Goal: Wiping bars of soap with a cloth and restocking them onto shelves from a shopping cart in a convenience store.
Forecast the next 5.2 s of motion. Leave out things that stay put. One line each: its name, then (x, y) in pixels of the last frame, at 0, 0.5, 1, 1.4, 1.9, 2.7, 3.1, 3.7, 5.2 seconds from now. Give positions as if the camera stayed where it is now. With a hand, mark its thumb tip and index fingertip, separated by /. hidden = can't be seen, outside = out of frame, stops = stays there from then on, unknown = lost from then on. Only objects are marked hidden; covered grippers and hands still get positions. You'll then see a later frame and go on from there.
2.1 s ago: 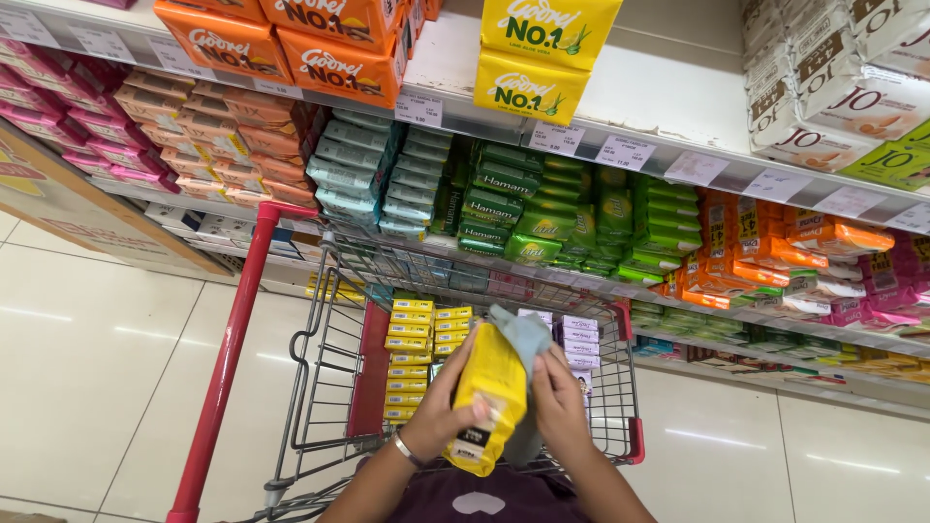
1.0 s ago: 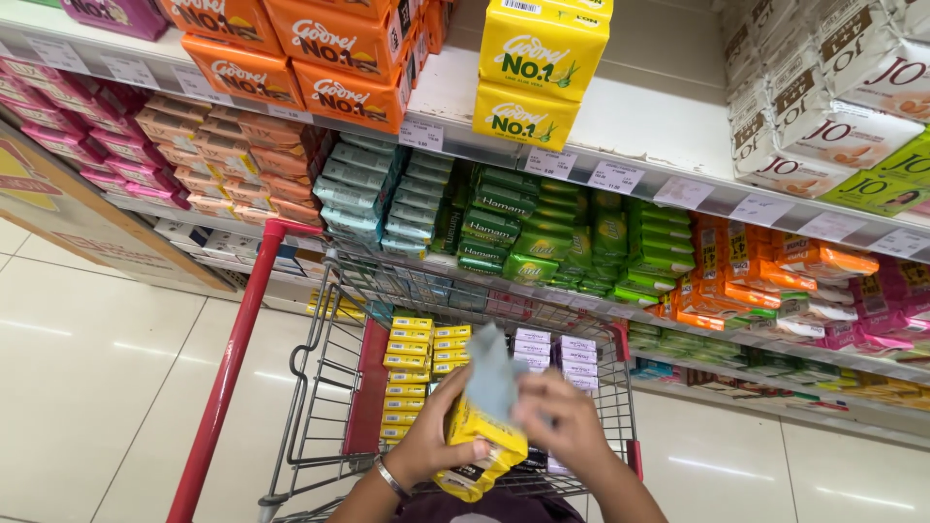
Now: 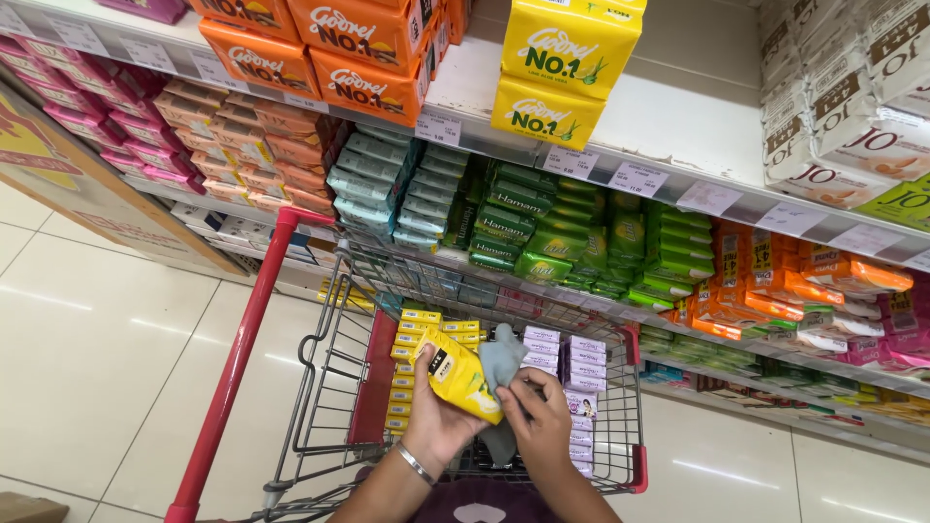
yellow soap multipack: (459, 376) (456, 381) (456, 382) (462, 384) (456, 384) (453, 384) (455, 390) (462, 416) (470, 390)
grey cleaning cloth: (501, 370) (492, 371) (497, 373) (498, 359) (484, 370) (486, 363) (470, 369) (468, 357) (495, 342)
left hand: (425, 347)/(476, 348) (424, 353)/(471, 360) (420, 353)/(466, 358) (429, 357)/(474, 367) (426, 359)/(475, 364) (422, 359)/(468, 366) (434, 361)/(474, 363) (452, 396)/(477, 390) (450, 367)/(466, 366)
right hand: (503, 393)/(510, 381) (490, 410)/(497, 398) (492, 408)/(498, 399) (494, 390)/(498, 378) (485, 401)/(490, 389) (481, 390)/(487, 383) (483, 397)/(480, 392) (476, 388)/(477, 374) (499, 365)/(500, 347)

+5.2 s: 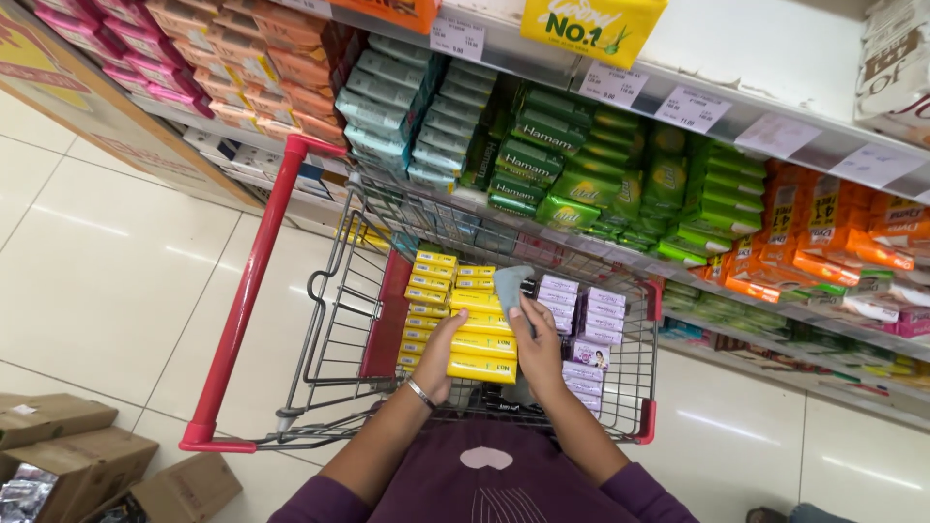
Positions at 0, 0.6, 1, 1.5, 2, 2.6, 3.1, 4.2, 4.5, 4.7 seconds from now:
yellow soap multipack: (482, 337) (477, 335) (465, 328) (485, 322) (464, 334) (464, 340) (486, 316) (490, 345) (528, 348) (549, 353)
grey cleaning cloth: (511, 291) (506, 336) (501, 307) (459, 323) (494, 301) (484, 319) (511, 354) (517, 306) (561, 335) (589, 358)
left hand: (463, 313)/(481, 313) (455, 314)/(479, 313) (443, 320)/(470, 313) (457, 318)/(477, 318) (448, 328)/(475, 324) (446, 324)/(476, 321) (459, 311)/(484, 301) (486, 328)/(505, 330) (532, 335)/(543, 340) (555, 339)/(564, 348)
right hand: (514, 314)/(517, 296) (515, 320)/(507, 309) (484, 355)/(481, 327) (470, 369)/(454, 345) (485, 334)/(480, 314) (478, 351)/(469, 331) (538, 326)/(527, 305) (517, 334)/(521, 316) (574, 341)/(576, 331) (613, 360)/(616, 351)

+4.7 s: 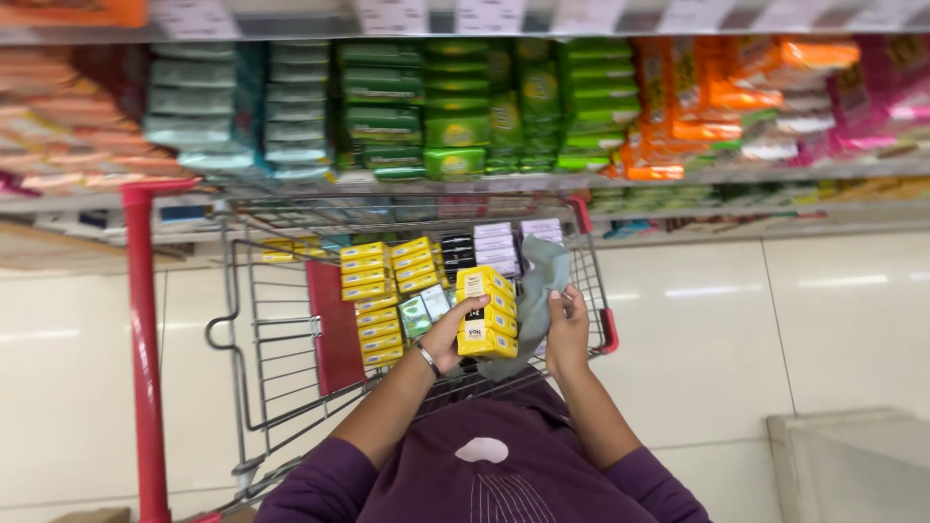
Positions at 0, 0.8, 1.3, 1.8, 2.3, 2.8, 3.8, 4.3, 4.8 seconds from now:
yellow soap multipack: (487, 312) (549, 313) (508, 312) (465, 310) (444, 281) (407, 195) hidden hidden outside
grey cleaning cloth: (536, 298) (591, 312) stops
left hand: (485, 298)/(501, 301) (531, 287)/(553, 301) (482, 296)/(495, 304) (460, 324)/(430, 295) (438, 298)/(409, 263) (402, 230)/(362, 175) unknown
right hand: (553, 293)/(554, 283) (592, 320)/(596, 306) (512, 349)/(525, 304) (478, 332)/(489, 290) (459, 305)/(462, 264) (436, 245)/(441, 180) unknown

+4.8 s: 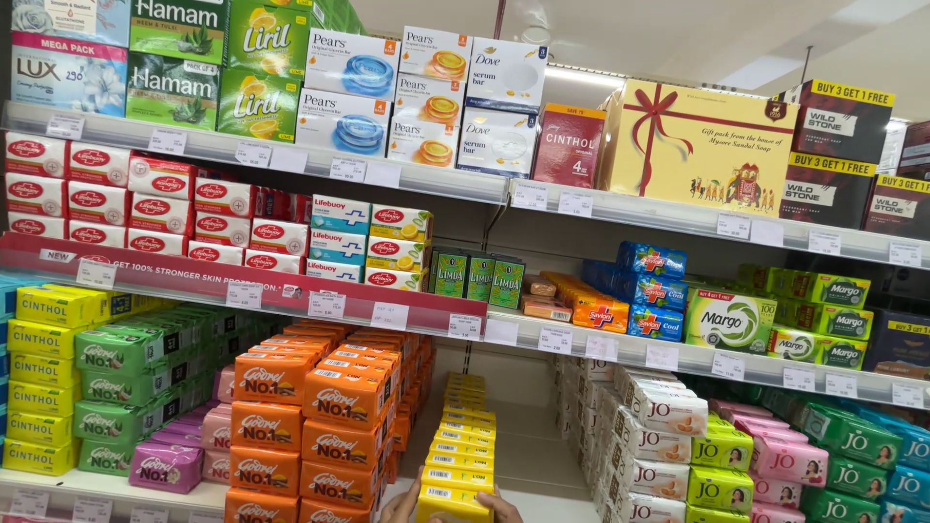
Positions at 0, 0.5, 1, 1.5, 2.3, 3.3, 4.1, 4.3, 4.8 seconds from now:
yellow soap multipack: (456, 490) (458, 466) (459, 450) (465, 460) (437, 494) hidden hidden hidden hidden
left hand: (433, 501)/(425, 467) (442, 470)/(426, 436) (445, 455)/(428, 427) (450, 484)/(436, 444) outside outside outside outside outside
right hand: (480, 510)/(470, 488) (472, 491)/(482, 457) (473, 475)/(485, 439) (474, 487)/(491, 446) outside outside outside outside outside

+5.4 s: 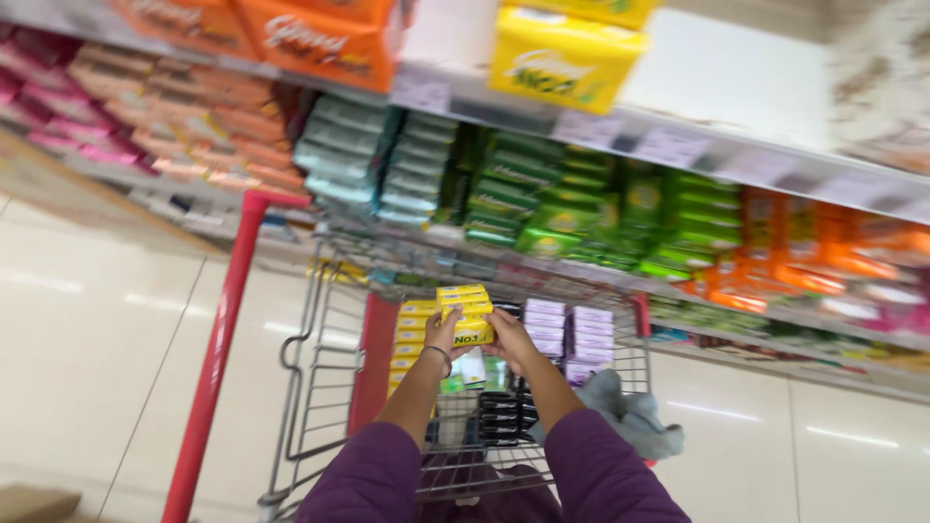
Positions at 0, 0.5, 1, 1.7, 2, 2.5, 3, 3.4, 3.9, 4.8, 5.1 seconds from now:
grey cleaning cloth: (625, 415) (625, 415) (620, 432) (609, 441) (544, 411) (495, 402) (505, 407) (505, 431) (509, 421) (522, 429) (514, 428)
yellow soap multipack: (466, 315) (569, 354) (587, 390) (553, 373) (512, 366) (467, 365) (469, 373) (474, 386) (471, 406) (471, 392) (472, 388)
left hand: (458, 307)/(444, 312) (567, 343)/(557, 343) (589, 377)/(583, 381) (548, 359)/(557, 364) (504, 359)/(526, 366) (456, 368)/(479, 371) (461, 381)/(475, 372) (452, 375)/(486, 389) (456, 393)/(482, 396) (459, 383)/(446, 364) (451, 380)/(440, 367)
right hand: (486, 316)/(482, 312) (593, 361)/(589, 355) (606, 443)/(604, 429) (617, 418)/(612, 414) (550, 405)/(555, 389) (480, 425)/(476, 410) (514, 400)/(511, 386) (507, 398)/(509, 378) (501, 413)/(504, 398) (497, 458)/(490, 437) (492, 450)/(493, 427)

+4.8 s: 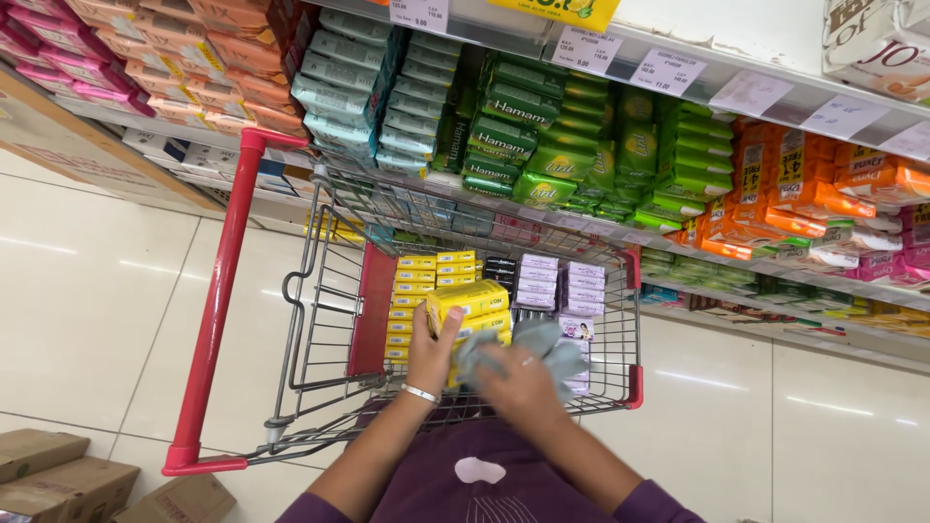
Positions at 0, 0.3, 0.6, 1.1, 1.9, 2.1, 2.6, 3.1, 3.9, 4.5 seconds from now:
grey cleaning cloth: (516, 353) (508, 353) (509, 348) (508, 350) (542, 378) (530, 377) (504, 348) (508, 339) (509, 354) (504, 354)
yellow soap multipack: (468, 323) (469, 319) (470, 332) (499, 329) (490, 372) (487, 347) (463, 342) (469, 350) (465, 396) (463, 402)
left hand: (456, 313)/(444, 298) (449, 310)/(439, 302) (466, 325)/(459, 312) (492, 380)/(475, 318) (473, 372)/(479, 323) (455, 316)/(459, 303) (437, 316)/(476, 309) (440, 323)/(480, 317) (470, 375)/(477, 324) (464, 387)/(481, 334)
right hand: (491, 382)/(486, 363) (487, 376)/(488, 354) (492, 366)/(494, 348) (497, 365)/(501, 344) (536, 334)/(522, 331) (536, 329)/(514, 322) (489, 354)/(492, 344) (494, 367)/(497, 347) (500, 364)/(498, 348) (497, 370)/(496, 359)

